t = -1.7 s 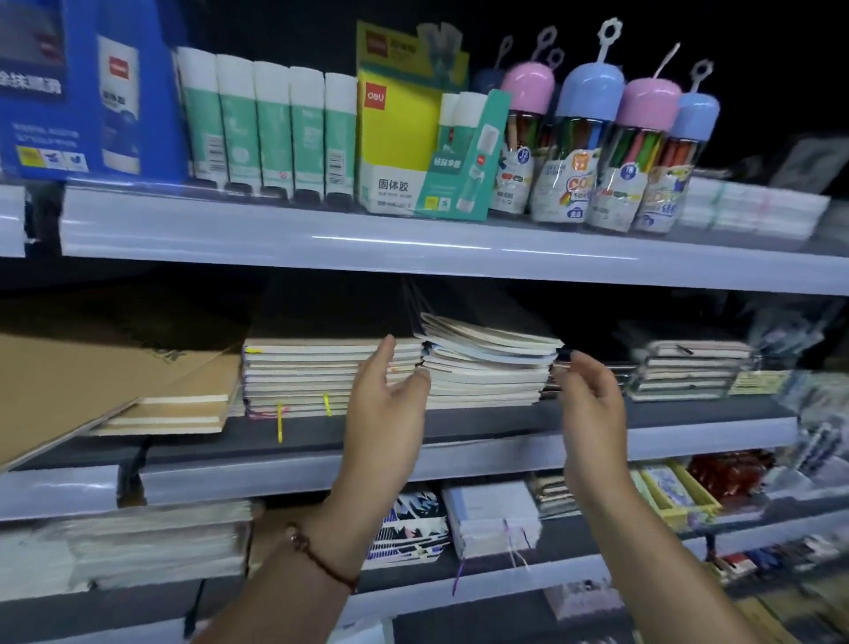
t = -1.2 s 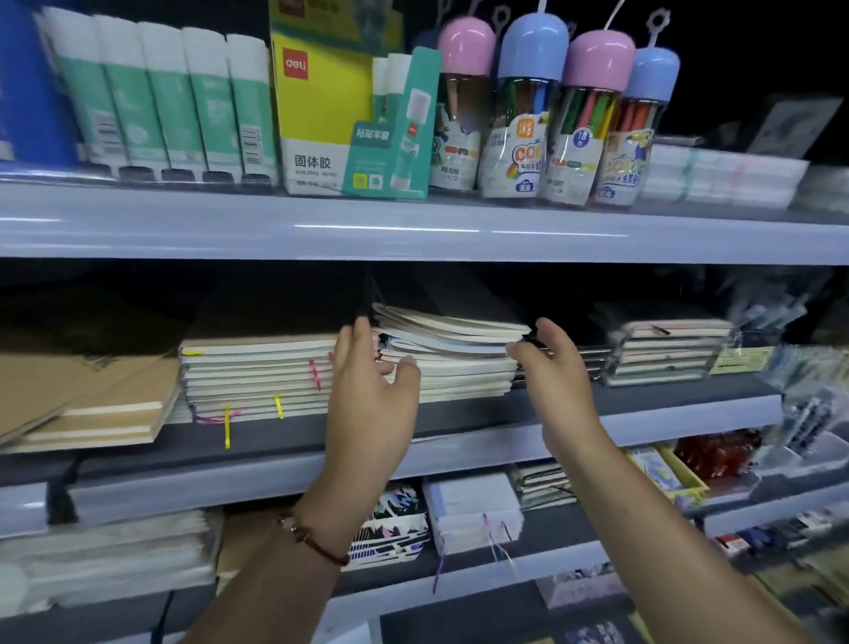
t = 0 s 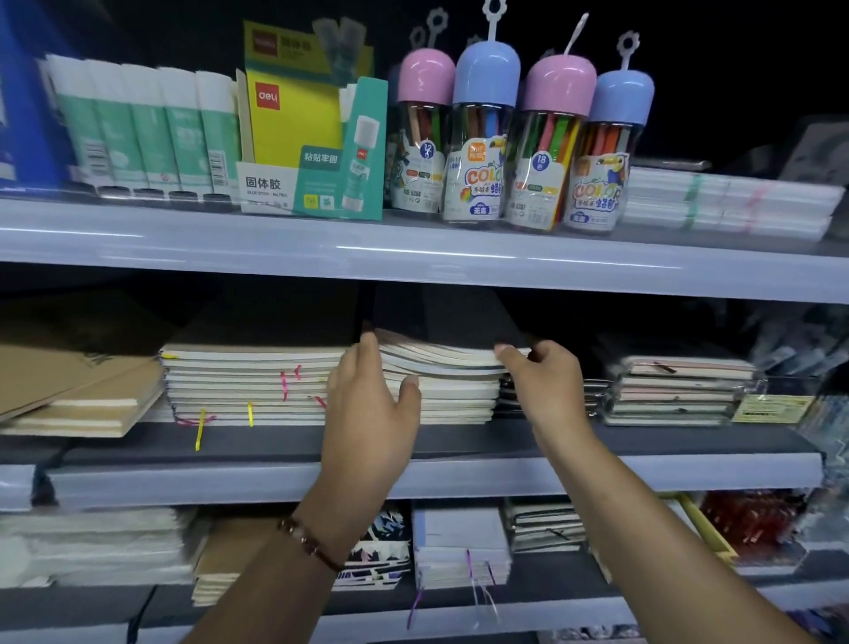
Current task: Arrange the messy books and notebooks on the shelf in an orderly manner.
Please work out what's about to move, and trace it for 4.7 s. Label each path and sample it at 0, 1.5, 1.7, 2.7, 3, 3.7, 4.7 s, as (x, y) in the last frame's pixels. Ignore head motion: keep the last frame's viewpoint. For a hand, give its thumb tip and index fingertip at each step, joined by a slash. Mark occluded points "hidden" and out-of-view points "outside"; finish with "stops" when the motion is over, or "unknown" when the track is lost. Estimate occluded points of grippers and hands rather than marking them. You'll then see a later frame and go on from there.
brown kraft notebook: (66, 356) (66, 356) (66, 356) (66, 356) (66, 356) (66, 356) (105, 377)
left hand: (410, 372)/(374, 331) (377, 401)/(343, 361) (381, 407)/(348, 370) (399, 378)/(360, 327) (388, 378)/(357, 322) outside outside/(6, 418)
right hand: (500, 341)/(522, 367) (486, 350)/(519, 383) (494, 350)/(517, 386) (495, 352)/(511, 381) (491, 355)/(497, 376) (57, 449)/(63, 401) (74, 415)/(72, 350)

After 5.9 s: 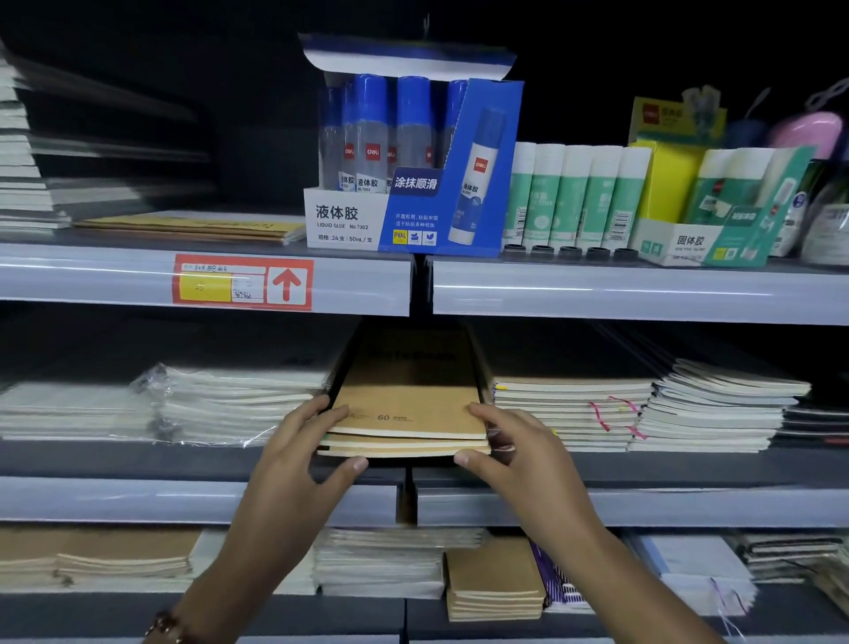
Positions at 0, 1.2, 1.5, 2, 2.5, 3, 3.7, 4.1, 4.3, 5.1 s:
brown kraft notebook: (410, 389) (413, 385) (414, 376) (410, 366) stops
stack of brown kraft notebooks: (405, 445) (407, 439) (406, 430) (410, 424) (408, 418) (408, 418) (399, 418) (403, 421) stops
left hand: (363, 460)/(352, 406) (377, 454)/(368, 419) (375, 432)/(375, 407) (379, 412)/(371, 395) (392, 459)/(364, 408) (388, 435)/(338, 385) (396, 453)/(353, 397) (393, 484)/(369, 413) (400, 481)/(386, 423) (376, 425)/(332, 382)
right hand: (458, 453)/(468, 401) (447, 474)/(442, 428) (467, 442)/(428, 423) (471, 418)/(438, 405) (460, 444)/(477, 401) (434, 444)/(472, 378) (402, 459)/(423, 396) (418, 465)/(435, 402) (412, 486)/(419, 431) (433, 415)/(477, 385)

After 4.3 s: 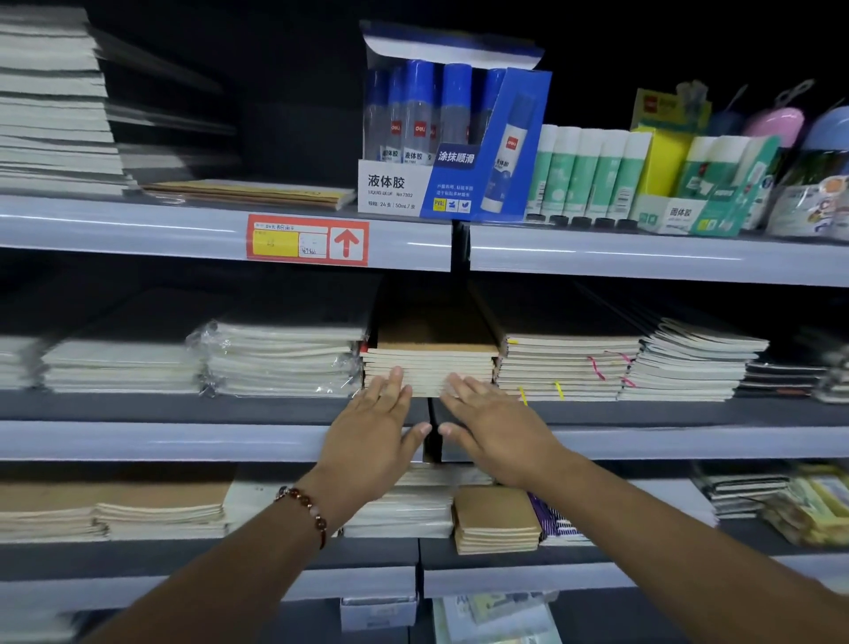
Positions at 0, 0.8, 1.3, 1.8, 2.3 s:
left hand: (427, 422)/(409, 376) (408, 373)/(366, 337) (409, 391)/(377, 343) (414, 397)/(386, 351) (404, 426)/(388, 378)
right hand: (439, 424)/(440, 382) (456, 365)/(490, 343) (455, 376)/(473, 349) (438, 396)/(463, 348) (446, 415)/(452, 395)

